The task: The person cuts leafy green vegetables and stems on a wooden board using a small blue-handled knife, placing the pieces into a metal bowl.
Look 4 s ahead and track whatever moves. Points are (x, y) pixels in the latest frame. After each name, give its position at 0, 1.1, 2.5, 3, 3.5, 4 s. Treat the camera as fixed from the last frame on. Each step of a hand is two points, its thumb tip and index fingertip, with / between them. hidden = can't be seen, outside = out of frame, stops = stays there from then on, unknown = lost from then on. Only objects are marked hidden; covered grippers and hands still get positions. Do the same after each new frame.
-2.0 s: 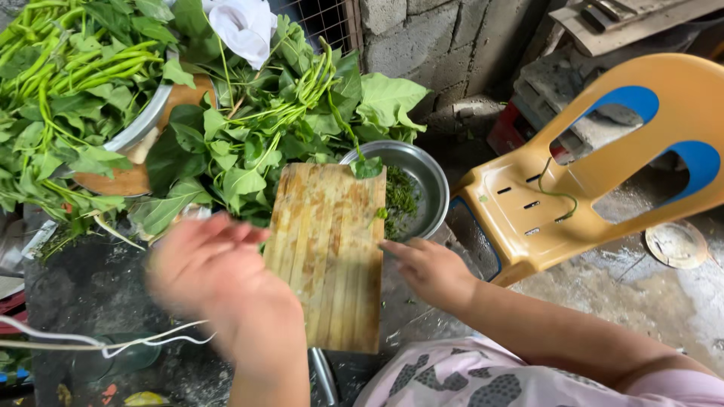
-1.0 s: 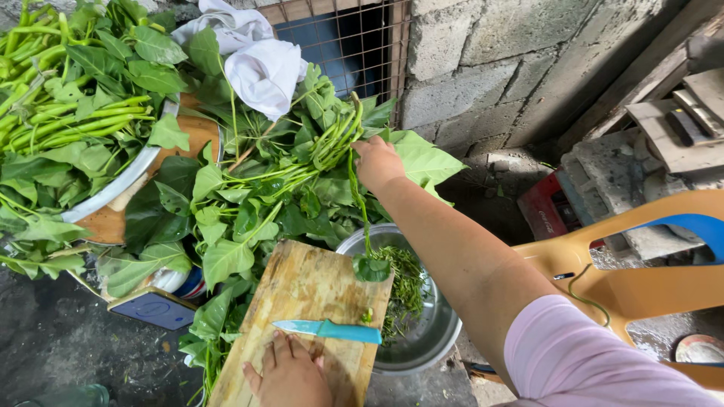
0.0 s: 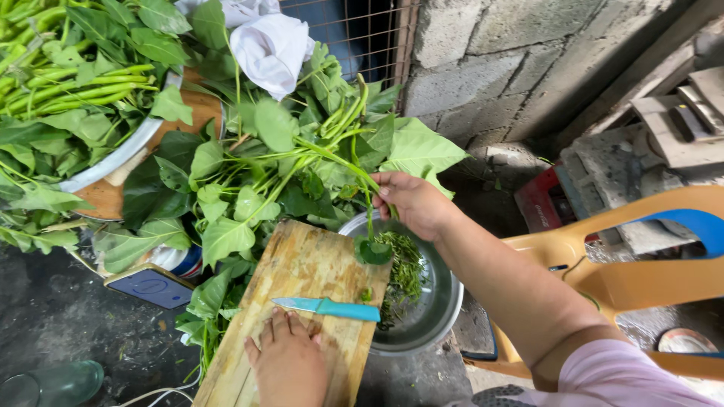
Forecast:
small blue-handled knife: (326, 308) (326, 308) (326, 308) (325, 312) (342, 397) (328, 390)
leafy green stem: (337, 161) (292, 343) (259, 371) (282, 341) (300, 324) (299, 327)
left hand: (315, 341)/(286, 314) outside (296, 393)/(300, 382) (289, 341)/(291, 342) (302, 322)/(290, 325) (301, 322)/(289, 328)
right hand: (381, 191)/(369, 182) (351, 398)/(339, 383) (349, 406)/(346, 388) (359, 338)/(344, 310) outside/(357, 395) outside/(347, 386)

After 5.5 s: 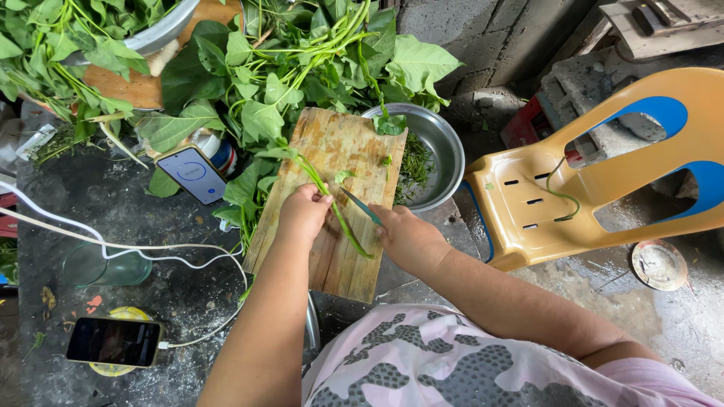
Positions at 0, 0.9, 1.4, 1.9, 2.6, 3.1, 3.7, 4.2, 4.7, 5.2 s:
small blue-handled knife: (363, 208) (385, 205) (366, 207) (367, 216) (355, 223) (345, 214) (355, 201) (357, 208) (348, 202) (344, 201)
leafy green stem: (328, 197) (325, 207) (316, 195) (328, 204) (330, 206) (331, 207) (323, 202) (336, 211) stops
left hand: (331, 196)/(326, 189) (309, 205)/(321, 197) (327, 198)/(317, 190) (332, 209)/(326, 196) (334, 216)/(327, 197) (335, 216)/(327, 197) (330, 212)/(323, 199) stops
right hand: (382, 229)/(374, 205) (395, 231)/(391, 202) (384, 227)/(373, 201) (384, 241)/(376, 211) (378, 246)/(364, 220) (375, 249)/(359, 216) (380, 240)/(369, 203) (377, 232)/(367, 206) (366, 225)/(357, 197) (366, 225)/(354, 199)

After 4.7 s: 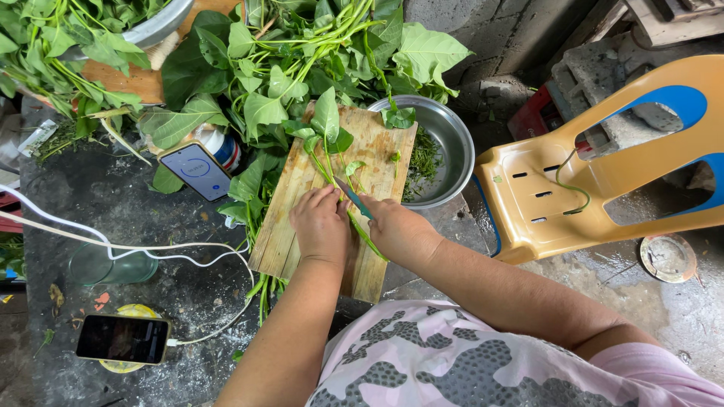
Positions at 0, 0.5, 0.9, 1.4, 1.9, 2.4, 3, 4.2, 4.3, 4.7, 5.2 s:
small blue-handled knife: (356, 200) (353, 199) (346, 190) (352, 195) (353, 201) (334, 203) (328, 199) (420, 201) (421, 200) (416, 200) (409, 198)
leafy green stem: (343, 206) (344, 204) (343, 200) (335, 184) (302, 222) (305, 212) (308, 202) (303, 154) (294, 146) hidden hidden
left hand: (346, 203)/(338, 192) (341, 204)/(342, 194) (343, 205)/(341, 193) (345, 205)/(337, 197) (300, 228)/(295, 214) (298, 228)/(301, 208) (295, 227)/(300, 205) (313, 171)/(303, 169) (305, 160)/(299, 161) (337, 158)/(321, 153) (354, 160)/(339, 163)
right hand: (375, 223)/(365, 194) (375, 223)/(363, 196) (373, 226)/(360, 193) (381, 241)/(367, 199) (381, 239)/(368, 215) (366, 232)/(344, 202) (366, 234)/(345, 201) (431, 227)/(425, 194) (432, 227)/(425, 195) (428, 224)/(419, 191) (424, 222)/(415, 192)

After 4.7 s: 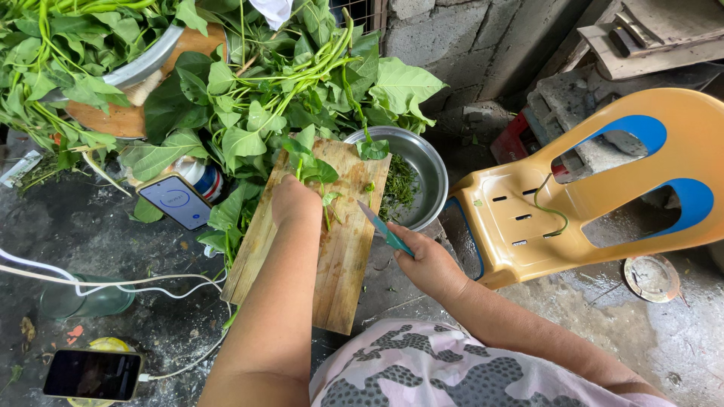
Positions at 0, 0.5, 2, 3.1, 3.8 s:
small blue-handled knife: (386, 232) (380, 230) (380, 237) (355, 243) (401, 227)
bunch of cut leafy tips: (308, 162) (320, 166) (303, 166) (224, 221) hidden
left hand: (311, 191)/(295, 186) (328, 192)/(313, 196) (300, 199)/(299, 200) (221, 222)/(205, 222) (311, 99)/(315, 91)
right hand: (398, 256)/(389, 223) (394, 253)/(386, 223) (390, 265)/(386, 233) (368, 268)/(361, 238) (413, 253)/(407, 224)

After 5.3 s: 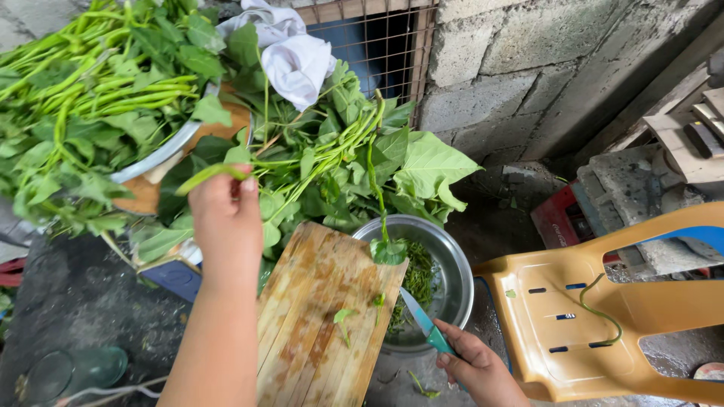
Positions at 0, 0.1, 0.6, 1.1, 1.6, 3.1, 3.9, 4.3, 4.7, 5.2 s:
small blue-handled knife: (428, 324) (426, 334) (394, 361) (362, 367) (335, 366) (348, 354) (337, 342) (344, 365) (312, 357) (318, 349)
long curved leafy green stem: (224, 170) (204, 209) (148, 360) (314, 343) (320, 321) (324, 327) (323, 331) (273, 345) (282, 345) (289, 341)
left hand: (252, 187)/(248, 175) (230, 211)/(225, 202) outside outside (313, 354)/(309, 335) (298, 374)/(307, 356) (302, 379)/(309, 364) (254, 375)/(254, 360) (260, 376)/(262, 365) (264, 373)/(267, 364)
right hand: (443, 360)/(436, 323) (437, 365)/(430, 330) (406, 391)/(396, 350) outside/(371, 360) (337, 402)/(340, 354) (354, 391)/(357, 343) (361, 401)/(355, 347) (361, 403)/(353, 355) (339, 401)/(329, 358) (348, 403)/(334, 353)

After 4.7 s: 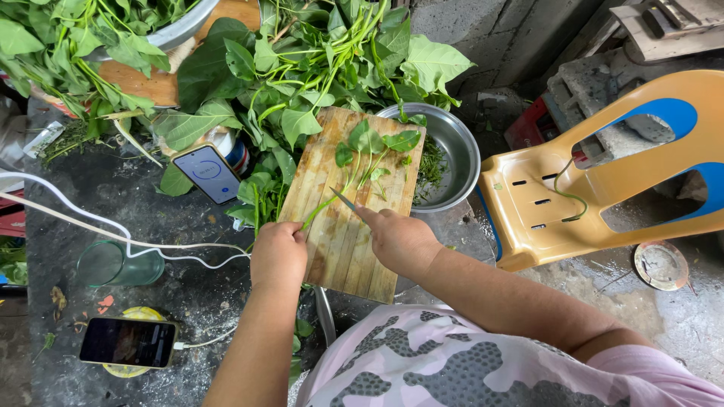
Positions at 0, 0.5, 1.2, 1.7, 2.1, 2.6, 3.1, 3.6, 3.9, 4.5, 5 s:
small blue-handled knife: (350, 203) (352, 200) (346, 201) (417, 197) (437, 192) (412, 200) (404, 209) (428, 194) (413, 203) (437, 195) (479, 186)
long curved leafy green stem: (310, 218) (316, 215) (245, 187) (261, 216) (261, 216) (261, 216) (261, 216) (261, 216) hidden hidden hidden
bunch of small cut leaves: (372, 144) (372, 144) (372, 144) (379, 141) (389, 135) (386, 147) (382, 148) (360, 160) (265, 172) hidden hidden
left hand: (300, 232)/(298, 226) (303, 229)/(304, 225) (247, 201)/(233, 195) (367, 182)/(359, 176) (368, 175)/(369, 169) (368, 184)/(358, 171) (372, 175)/(362, 174) (340, 188)/(338, 183) (262, 195)/(254, 198) (352, 110)/(351, 98) (358, 56)/(355, 47)
right hand: (378, 234)/(363, 206) (383, 239)/(366, 204) (378, 236)/(361, 204) (421, 226)/(423, 192) (442, 222)/(443, 190) (425, 222)/(416, 191) (419, 233)/(408, 203) (436, 224)/(433, 193) (423, 231)/(418, 197) (443, 226)/(441, 193) (478, 213)/(485, 187)

